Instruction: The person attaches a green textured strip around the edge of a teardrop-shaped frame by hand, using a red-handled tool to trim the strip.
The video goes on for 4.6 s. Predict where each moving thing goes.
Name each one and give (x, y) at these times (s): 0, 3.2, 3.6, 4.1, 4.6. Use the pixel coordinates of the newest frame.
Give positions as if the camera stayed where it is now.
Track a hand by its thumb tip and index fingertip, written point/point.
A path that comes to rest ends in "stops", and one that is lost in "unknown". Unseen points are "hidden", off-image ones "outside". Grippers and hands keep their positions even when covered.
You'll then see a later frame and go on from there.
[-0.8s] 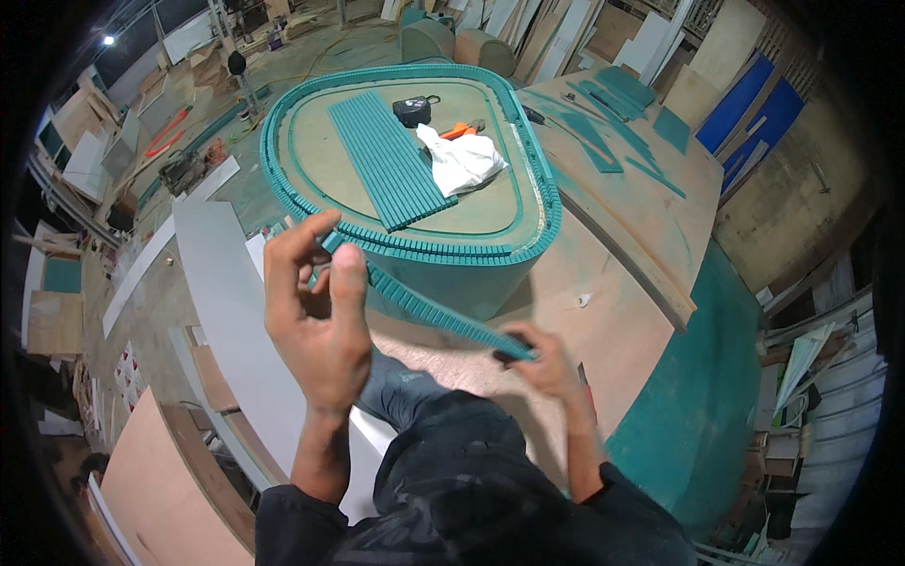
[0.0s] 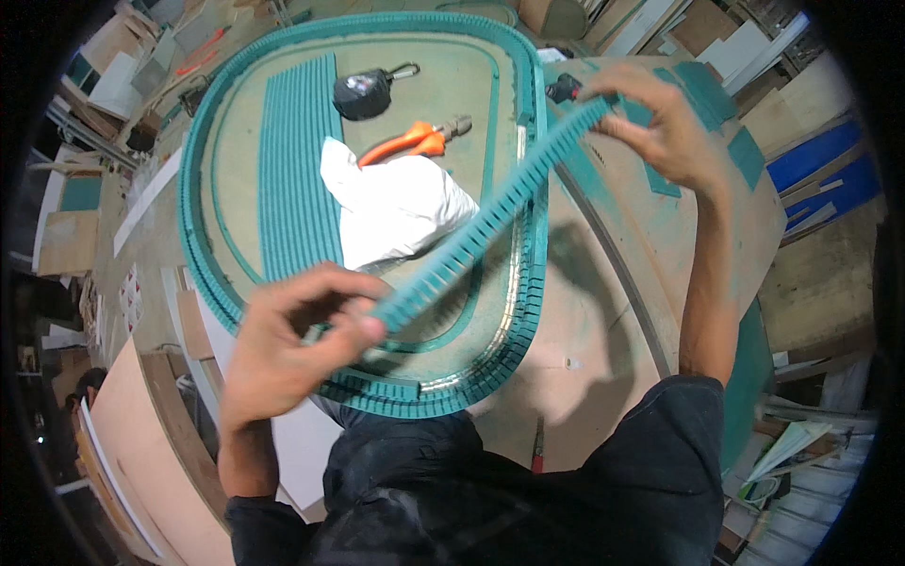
green slotted flexible strip: (502, 208) (476, 259) (460, 241) (433, 259) (449, 255)
left hand: (378, 325)/(380, 298) (363, 370)/(359, 349) (366, 342)/(358, 326) (359, 339)/(347, 321) (366, 348)/(352, 330)
right hand: (601, 128)/(594, 101) (586, 116)/(567, 98) (556, 111)/(535, 100) unknown

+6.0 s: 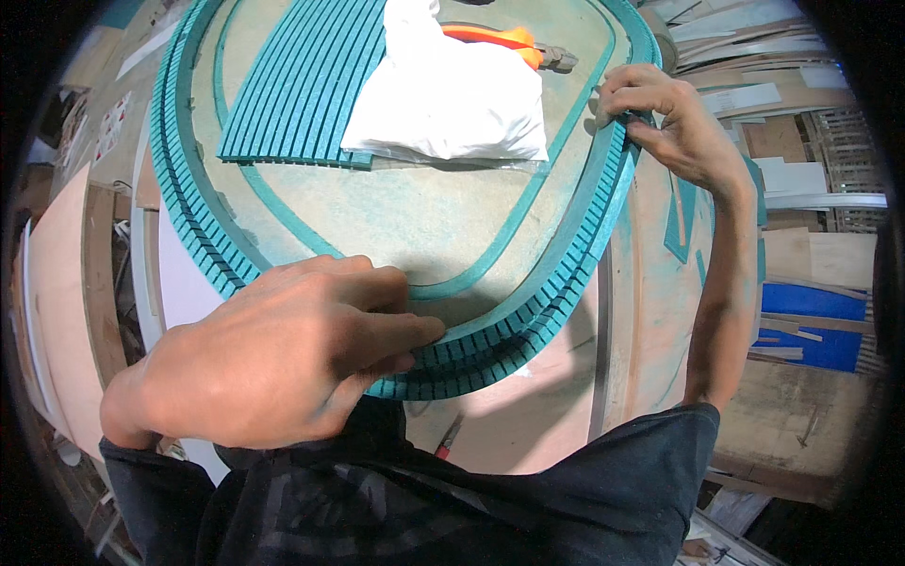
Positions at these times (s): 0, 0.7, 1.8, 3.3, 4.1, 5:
green slotted flexible strip: (570, 259) (570, 256) (546, 277) (551, 286) (548, 254) (566, 269)
left hand: (367, 369)/(427, 330) (419, 380)/(491, 332) (394, 356)/(418, 329) (366, 373)/(400, 339) (617, 122)/(597, 102) (641, 124)/(614, 106)
right hand: (632, 124)/(608, 109) (634, 133)/(608, 122) (617, 169)/(609, 148) (616, 174)/(604, 161) (578, 201)/(580, 177) (446, 379)/(429, 347)

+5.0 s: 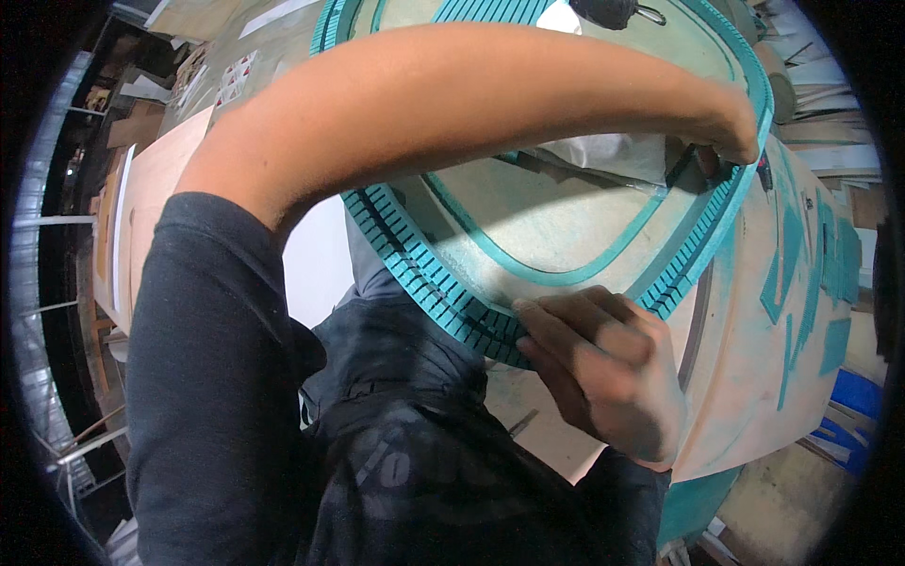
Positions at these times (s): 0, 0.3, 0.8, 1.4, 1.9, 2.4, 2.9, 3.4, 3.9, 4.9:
green slotted flexible strip: (660, 287) (660, 278) (662, 278) (669, 277) (674, 250) (663, 265) (669, 267) (660, 280) (679, 275) (673, 263)
left hand: (745, 171)/(724, 150) (726, 161)/(719, 160) (743, 182)/(725, 166) (513, 245)/(534, 231) (505, 296)/(535, 301) (498, 282)/(535, 306) (538, 331)/(506, 307) (455, 308)/(475, 274) (275, 174)/(304, 184) (237, 178)/(296, 178)
right hand: (541, 352)/(537, 318) (546, 338)/(521, 313) (554, 337)/(535, 314) (587, 315)/(581, 297) (603, 298)/(601, 284) (589, 330)/(596, 337) (603, 335)/(599, 331) (623, 369)/(599, 334) (610, 372)/(598, 347) (607, 355)/(600, 338)

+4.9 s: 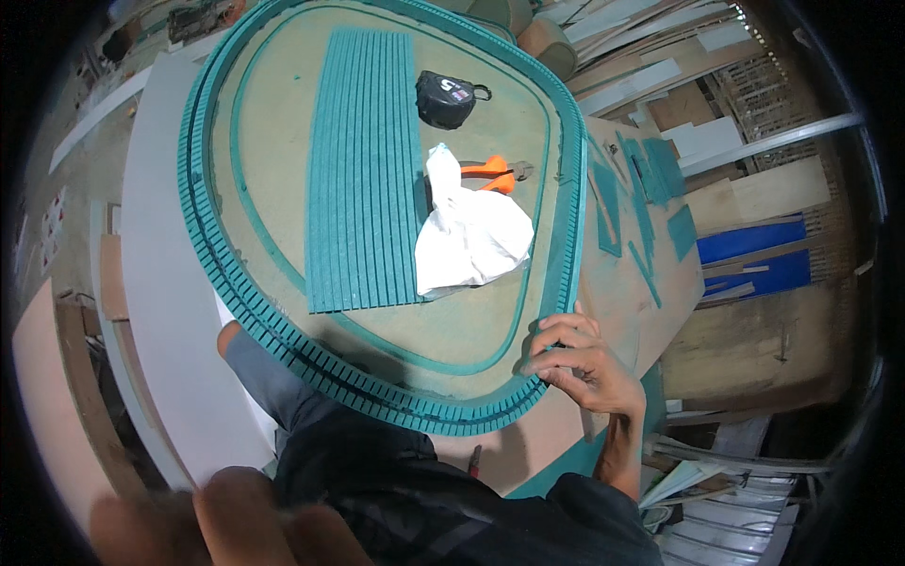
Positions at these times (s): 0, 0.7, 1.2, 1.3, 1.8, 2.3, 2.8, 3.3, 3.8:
green slotted flexible strip: (556, 304) (541, 304) (524, 306) (529, 301) (531, 303) (542, 320) (550, 311) (563, 300) (560, 303)
left hand: (338, 472)/(354, 432) (559, 197)/(546, 197) (568, 195)/(554, 198) (567, 194)/(552, 197) (562, 197)/(548, 199) (565, 192)/(550, 184) (591, 193)/(579, 179) (471, 434)/(443, 409) (481, 458)/(492, 406)
right hand: (541, 383)/(532, 377) (524, 392)/(519, 378) (590, 232)/(594, 210) (564, 229)/(576, 205) (562, 226)/(569, 201) (567, 221)/(572, 202) (573, 218)/(579, 200) (575, 222)/(583, 211) (570, 228)/(579, 210)

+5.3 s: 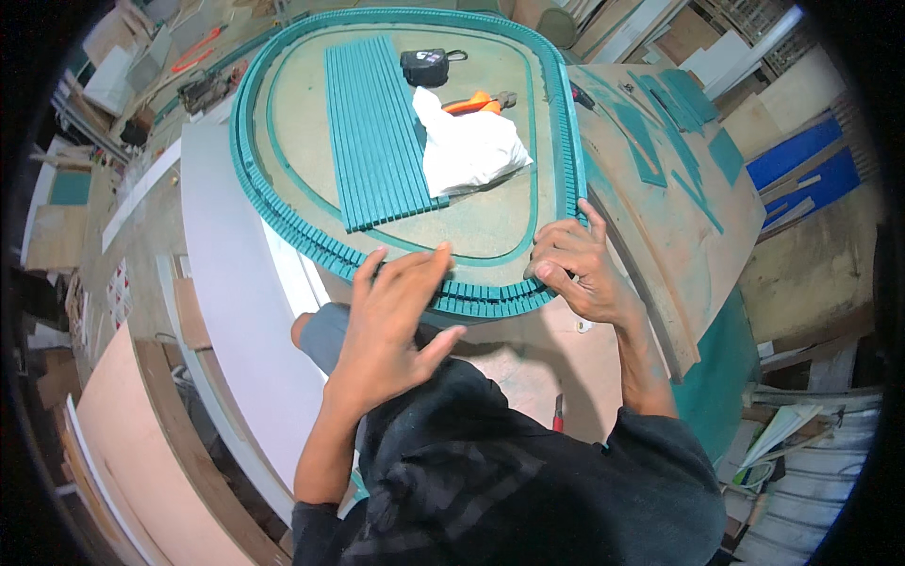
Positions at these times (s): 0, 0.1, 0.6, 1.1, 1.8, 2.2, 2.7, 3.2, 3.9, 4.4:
green slotted flexible strip: (564, 219) (565, 216) (563, 219) (563, 218) (563, 229) (561, 231) (563, 217) (560, 211) (557, 203) (562, 201)
left hand: (451, 331)/(446, 245) (427, 330)/(415, 252) (334, 292)/(330, 260) (258, 286)/(255, 282) (315, 306)/(309, 315) (314, 306)/(309, 312) (327, 306)/(318, 314) (328, 307)/(323, 313) (329, 303)/(320, 313) (328, 298)/(322, 311)
right hand: (535, 271)/(539, 273) (536, 269)/(542, 277) (534, 265)/(539, 276) (536, 251)/(534, 272) (554, 260)/(531, 274) (554, 259)/(534, 279) (561, 261)/(539, 276) (564, 264)/(546, 269) (556, 268)/(533, 277) (553, 262)/(532, 278)

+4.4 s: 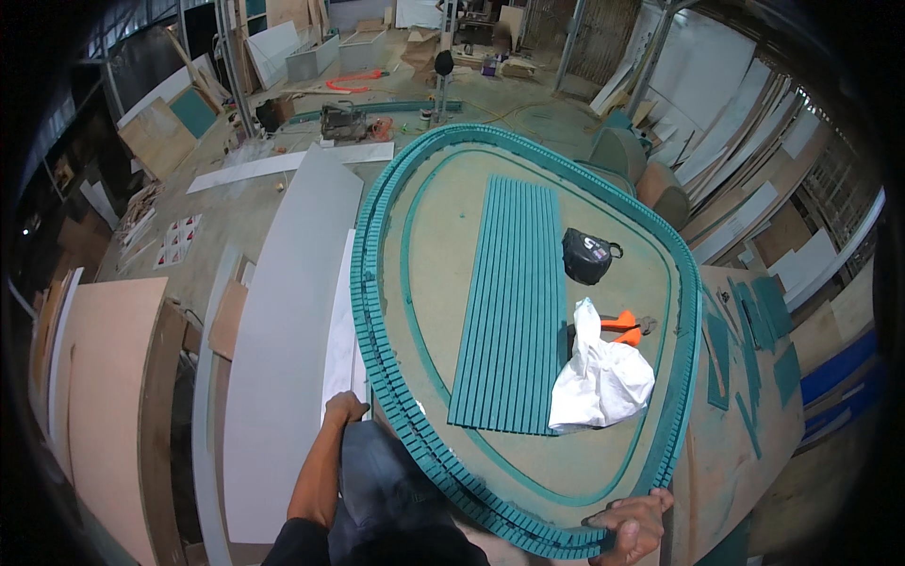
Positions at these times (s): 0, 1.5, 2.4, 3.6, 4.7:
left hand: (368, 403)/(355, 408) (360, 399)/(351, 403) (362, 399)/(354, 403) (370, 402)/(365, 402) (350, 395)/(343, 396)
right hand: (628, 521)/(597, 518) (625, 524)/(594, 518) (629, 525)/(595, 517) (635, 522)/(615, 503) (615, 522)/(589, 517)

